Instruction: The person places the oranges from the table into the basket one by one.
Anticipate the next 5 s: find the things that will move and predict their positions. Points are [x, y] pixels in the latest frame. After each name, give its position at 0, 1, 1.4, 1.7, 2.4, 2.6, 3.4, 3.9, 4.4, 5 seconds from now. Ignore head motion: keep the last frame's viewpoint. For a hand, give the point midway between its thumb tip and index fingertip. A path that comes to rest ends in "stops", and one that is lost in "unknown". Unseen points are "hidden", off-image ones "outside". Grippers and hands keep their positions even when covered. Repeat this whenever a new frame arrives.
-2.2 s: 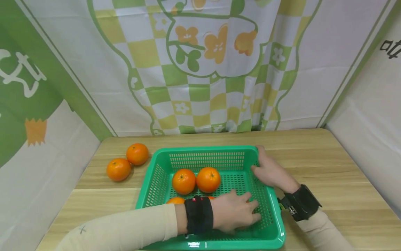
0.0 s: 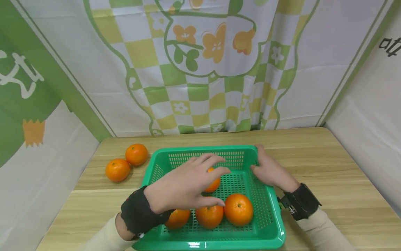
left hand: [220, 187] [181, 163] [163, 154] [149, 147] [134, 144] [129, 142] [122, 146] [121, 152] [123, 159] [124, 160]

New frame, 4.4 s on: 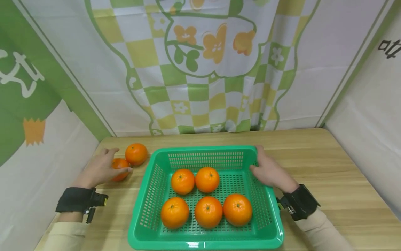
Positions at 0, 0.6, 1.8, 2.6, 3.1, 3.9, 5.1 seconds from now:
orange: [120, 170] [120, 170] [124, 167] [124, 166] [123, 167] [120, 167] [124, 160]
left hand: [122, 158] [124, 160] [127, 163] [125, 167] [125, 168] [123, 168] [125, 161]

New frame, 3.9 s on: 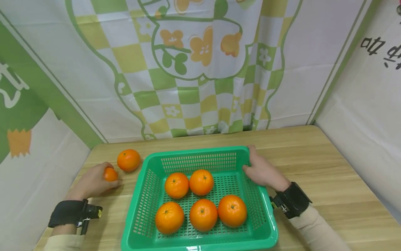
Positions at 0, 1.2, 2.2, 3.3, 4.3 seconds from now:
orange: [110, 175] [111, 168] [131, 161] [161, 163] [194, 169]
left hand: [115, 175] [117, 167] [139, 160] [168, 163] [197, 172]

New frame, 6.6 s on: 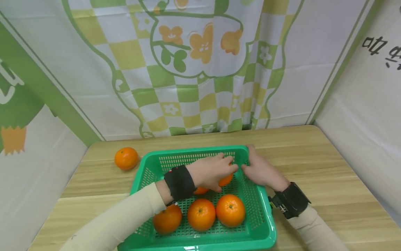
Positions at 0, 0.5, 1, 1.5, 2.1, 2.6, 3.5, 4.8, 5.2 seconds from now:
orange: [224, 177] [228, 181] [229, 184] [229, 185] [229, 185] [224, 182] stops
left hand: [224, 179] [227, 180] [226, 184] [226, 183] [226, 185] [227, 185] [219, 176] [165, 137] [150, 134]

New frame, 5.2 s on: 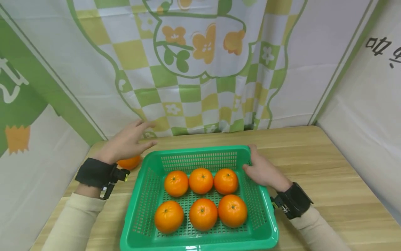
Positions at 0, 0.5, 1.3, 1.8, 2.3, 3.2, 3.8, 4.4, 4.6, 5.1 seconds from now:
orange: [129, 162] [129, 162] [129, 162] [129, 162] [129, 162] [133, 156] [133, 156] [134, 155] [134, 155] [133, 151]
left hand: [153, 134] [146, 136] [140, 142] [140, 146] [139, 151] [138, 155] stops

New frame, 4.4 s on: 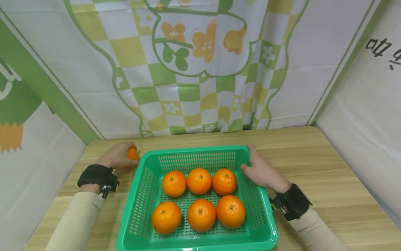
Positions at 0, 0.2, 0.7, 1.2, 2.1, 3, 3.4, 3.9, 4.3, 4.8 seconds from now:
orange: [131, 155] [131, 154] [130, 151] [126, 144] [143, 138] [179, 155] [189, 163] [205, 173] [211, 179] [213, 187]
left hand: [135, 155] [135, 156] [134, 153] [132, 146] [150, 140] [186, 159] [194, 165] [208, 177] [215, 184] [217, 193]

